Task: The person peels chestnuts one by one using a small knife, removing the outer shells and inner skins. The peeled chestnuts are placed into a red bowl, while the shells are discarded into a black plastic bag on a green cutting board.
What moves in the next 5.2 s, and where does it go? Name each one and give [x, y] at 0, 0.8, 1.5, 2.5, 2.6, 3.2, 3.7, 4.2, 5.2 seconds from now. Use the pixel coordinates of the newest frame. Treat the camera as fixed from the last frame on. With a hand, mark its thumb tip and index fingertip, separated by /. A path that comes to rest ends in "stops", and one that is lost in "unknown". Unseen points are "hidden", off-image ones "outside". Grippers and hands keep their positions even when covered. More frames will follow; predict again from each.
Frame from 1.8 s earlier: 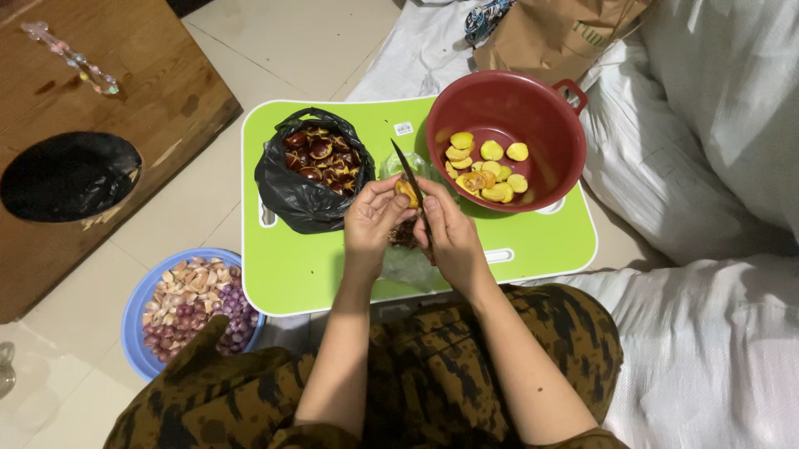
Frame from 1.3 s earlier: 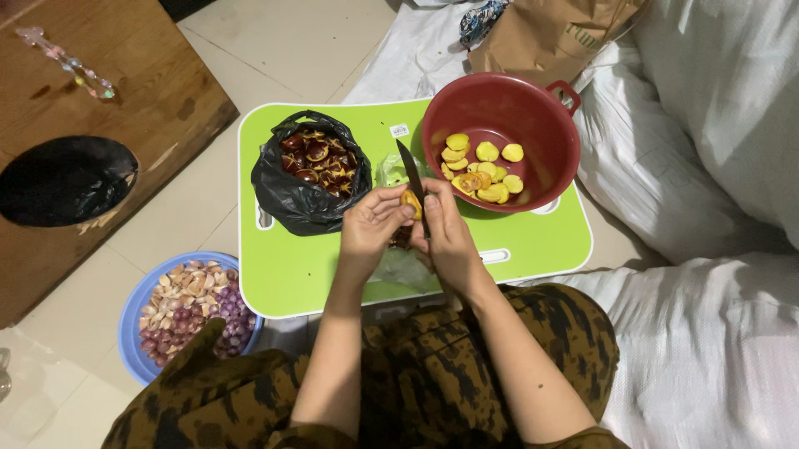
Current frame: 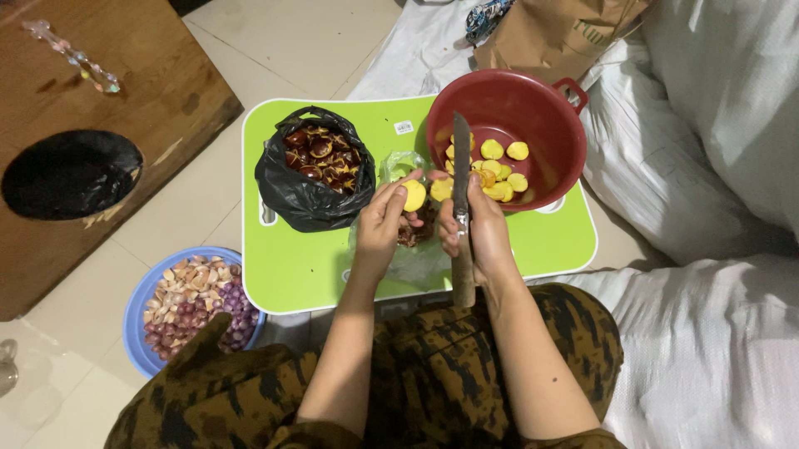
knife with wooden handle: [461, 210] [465, 217] [489, 209] [439, 207] [436, 207] [434, 204] [423, 209] [423, 205] [431, 194]
peeled yellow-orange chestnut half: [442, 190] [474, 137] stops
yellow chestnut half with brown skin: [411, 195] [440, 198] hidden [415, 187] [413, 188] [416, 190] [413, 196] [414, 193] [419, 201]
left hand: [401, 192]/[417, 175] [450, 205]/[464, 184] [459, 238]/[466, 228] [415, 196]/[409, 158] [414, 196]/[408, 157] [412, 200]/[415, 169] [406, 203]/[417, 173] [405, 199]/[422, 177] [412, 200]/[425, 196]
right hand: [478, 178]/[435, 181] [484, 184]/[439, 191] [510, 175]/[458, 174] [451, 196]/[432, 184] [446, 198]/[428, 184] [443, 197]/[421, 188] [429, 212]/[427, 180] [425, 208]/[423, 180] [433, 192]/[432, 181]

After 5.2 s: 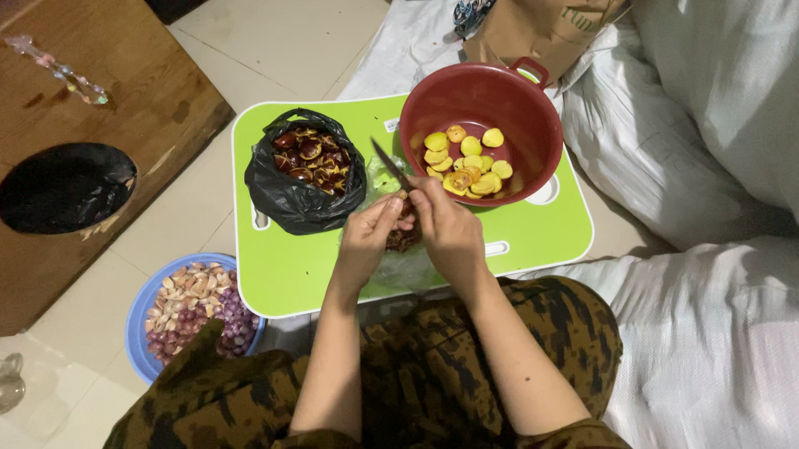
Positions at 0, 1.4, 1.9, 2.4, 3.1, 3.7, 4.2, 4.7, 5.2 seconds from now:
yellow chestnut half with brown skin: [404, 203] [405, 194] [406, 204] [406, 201] [408, 208] [409, 204] [408, 200] [401, 191] [396, 184]
left hand: [397, 202]/[411, 198] [398, 199]/[410, 180] [400, 197]/[412, 177] [393, 197]/[409, 183] [401, 201]/[409, 186] [405, 200]/[411, 184] [396, 195]/[413, 180] [384, 195]/[399, 172] [393, 196]/[387, 168]

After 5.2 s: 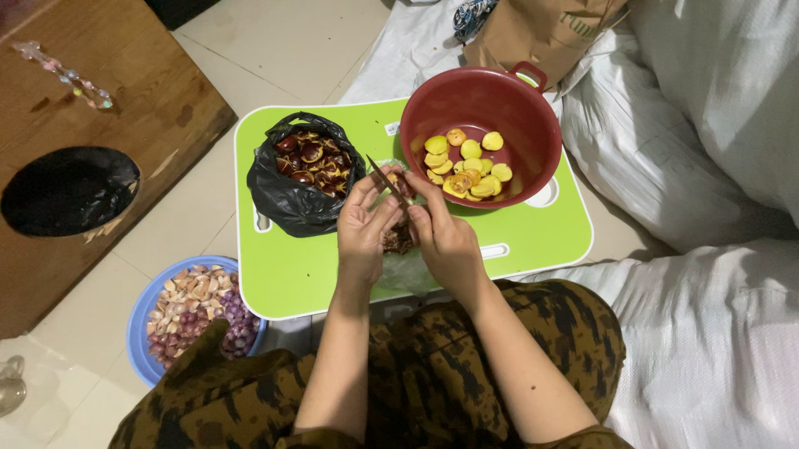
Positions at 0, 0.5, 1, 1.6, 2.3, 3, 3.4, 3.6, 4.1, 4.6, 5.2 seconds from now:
knife with wooden handle: [409, 210] [417, 203] [412, 207] [422, 201] [409, 209] [414, 212] [419, 203] [425, 202] [405, 220] [405, 218] [396, 222]
yellow chestnut half with brown skin: [397, 185] [399, 186] [399, 188] [404, 195] [397, 193] [403, 195] [405, 191] [402, 192] [353, 183] [359, 180] [357, 177]
left hand: [394, 197]/[388, 169] [395, 200]/[388, 171] [397, 201]/[394, 177] [395, 200]/[398, 176] [386, 199]/[398, 178] [390, 197]/[402, 178] [405, 204]/[403, 179] [391, 196]/[399, 173] [335, 181]/[352, 160] [349, 185]/[356, 160] [360, 191]/[352, 164]
right hand: [415, 209]/[411, 177] [423, 195]/[409, 184] [413, 202]/[409, 179] [423, 200]/[415, 182] [408, 208]/[411, 181] [419, 209]/[418, 178] [422, 200]/[417, 186] [431, 190]/[414, 191] [410, 224]/[407, 195] [405, 223]/[406, 202] [397, 221]/[397, 217]

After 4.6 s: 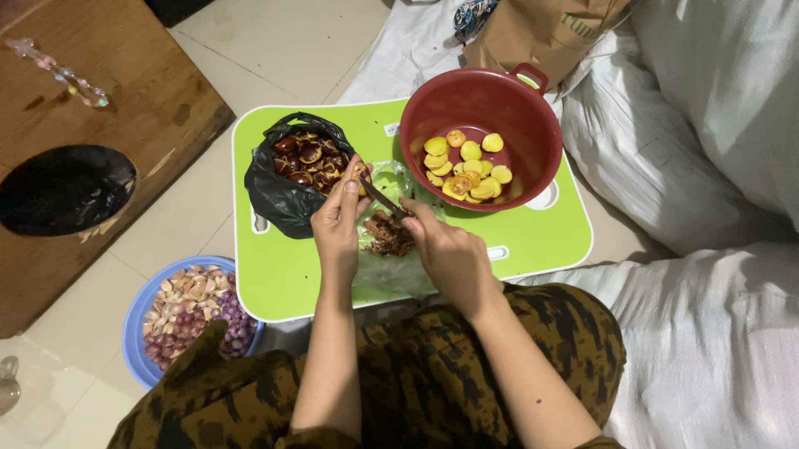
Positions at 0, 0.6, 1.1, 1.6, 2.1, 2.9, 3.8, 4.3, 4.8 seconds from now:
yellow chestnut half with brown skin: [360, 180] [357, 177] [361, 181] [363, 183] [365, 181] [364, 183] [359, 187] [365, 182] [387, 195]
left hand: [349, 185]/[356, 160] [360, 191]/[352, 164] [370, 193]/[360, 166] [348, 187]/[358, 163] [356, 187]/[362, 165] [359, 188]/[362, 166] [350, 184]/[361, 172] [351, 187]/[364, 169] [368, 194]/[390, 176]
right hand: [406, 223]/[407, 203] [398, 222]/[398, 217] [403, 217]/[394, 236] [416, 217]/[408, 198] [414, 227]/[417, 202] [416, 222]/[403, 223] [403, 225]/[415, 196] [408, 214]/[400, 205] [415, 212]/[416, 179]

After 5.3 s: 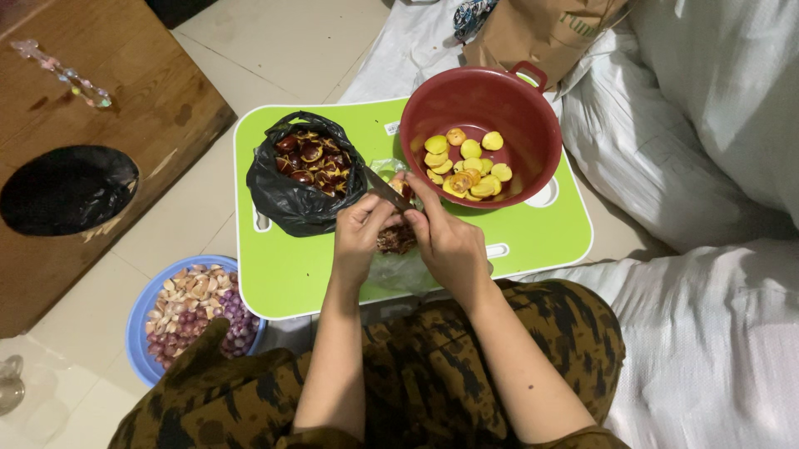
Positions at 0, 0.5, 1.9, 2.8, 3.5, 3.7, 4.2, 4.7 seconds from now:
knife with wooden handle: [408, 208] [419, 194] [418, 205] [418, 201] [422, 195] [428, 199] stops
yellow chestnut half with brown skin: [396, 192] [407, 203] [406, 203] [406, 204] [409, 202] [412, 198] [406, 196] [413, 204]
left hand: [389, 200]/[401, 182] [405, 203]/[418, 196] [403, 203]/[416, 195] [399, 201]/[412, 190] [408, 203]/[417, 189] [405, 202]/[417, 186] [395, 199]/[405, 180] [402, 200]/[416, 185]
right hand: [410, 210]/[412, 176] [423, 194]/[424, 184] [419, 205]/[420, 187] [415, 200]/[418, 192] [427, 194]/[426, 190] [434, 184]/[417, 189] [428, 193]/[419, 188] [437, 186]/[418, 196]

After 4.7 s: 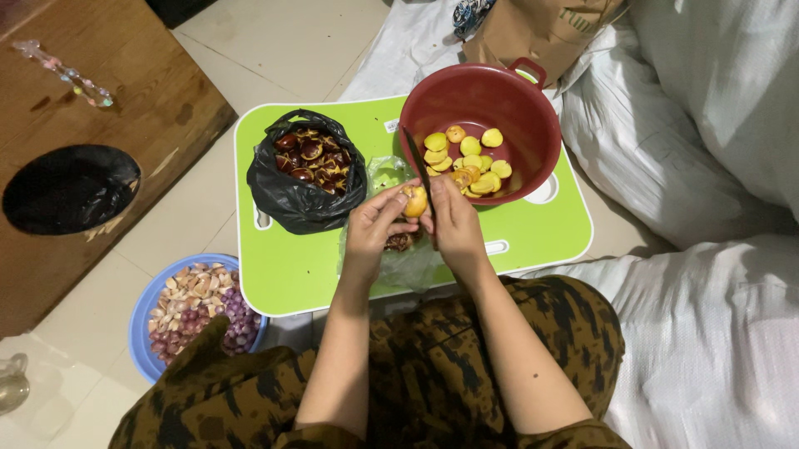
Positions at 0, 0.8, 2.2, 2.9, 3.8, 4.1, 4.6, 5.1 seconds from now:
knife with wooden handle: [429, 197] [432, 195] [403, 220] [409, 228] [410, 244] [410, 243] [405, 225] [407, 226]
yellow chestnut half with brown skin: [413, 201] [408, 199] [364, 178] [366, 183] [363, 183] [366, 181] [359, 186] [364, 188]
left hand: [402, 197]/[417, 183] [399, 199]/[406, 188] [362, 191]/[356, 158] [365, 194]/[364, 166] [372, 196]/[362, 166] [362, 190]/[358, 163] [346, 183]/[353, 167] [357, 186]/[362, 167]
right hand: [437, 183]/[418, 193] [417, 194]/[416, 199] [410, 217]/[410, 224] [412, 223]/[401, 220] [408, 226]/[401, 248] [406, 223]/[403, 243] [407, 229]/[411, 224] [411, 235]/[418, 229]

